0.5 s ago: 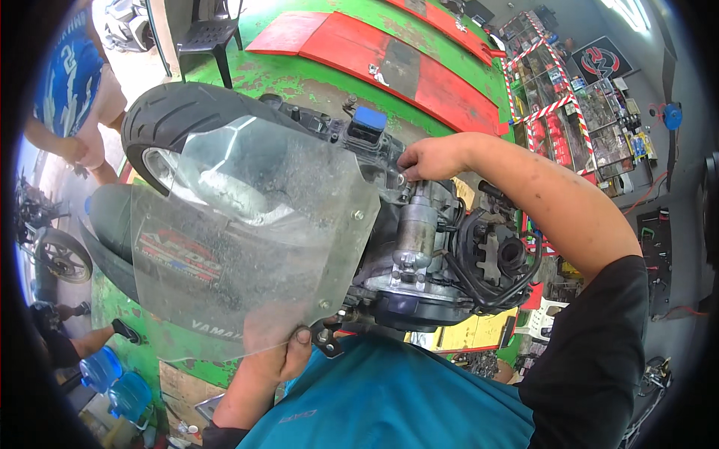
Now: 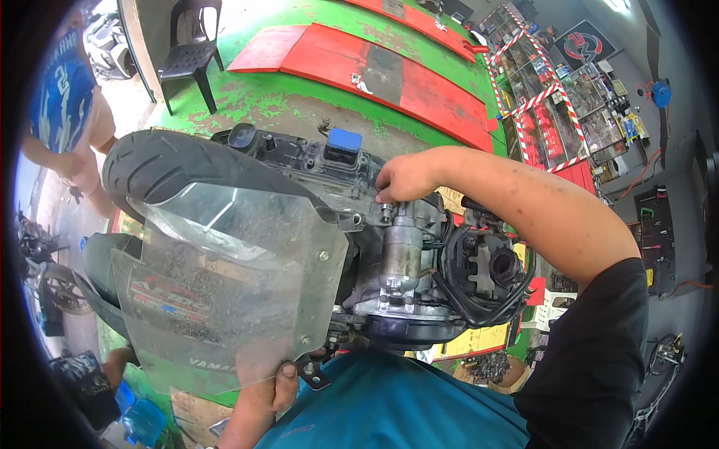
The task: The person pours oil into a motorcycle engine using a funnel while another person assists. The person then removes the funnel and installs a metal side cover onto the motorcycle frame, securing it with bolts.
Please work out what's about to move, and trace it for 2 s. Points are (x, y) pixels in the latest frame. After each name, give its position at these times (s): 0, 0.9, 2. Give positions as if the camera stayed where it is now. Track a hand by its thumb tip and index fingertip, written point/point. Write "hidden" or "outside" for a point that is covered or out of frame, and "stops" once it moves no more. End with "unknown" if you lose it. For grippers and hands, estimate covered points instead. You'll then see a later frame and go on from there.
clear Yamaha windscreen with bracket: (230, 286) (230, 286) (265, 381)
left hand: (296, 361)/(314, 344) (294, 357)/(309, 340) (322, 406)/(294, 349)
right hand: (377, 203)/(385, 196) (376, 193)/(383, 192) (438, 332)/(442, 331)

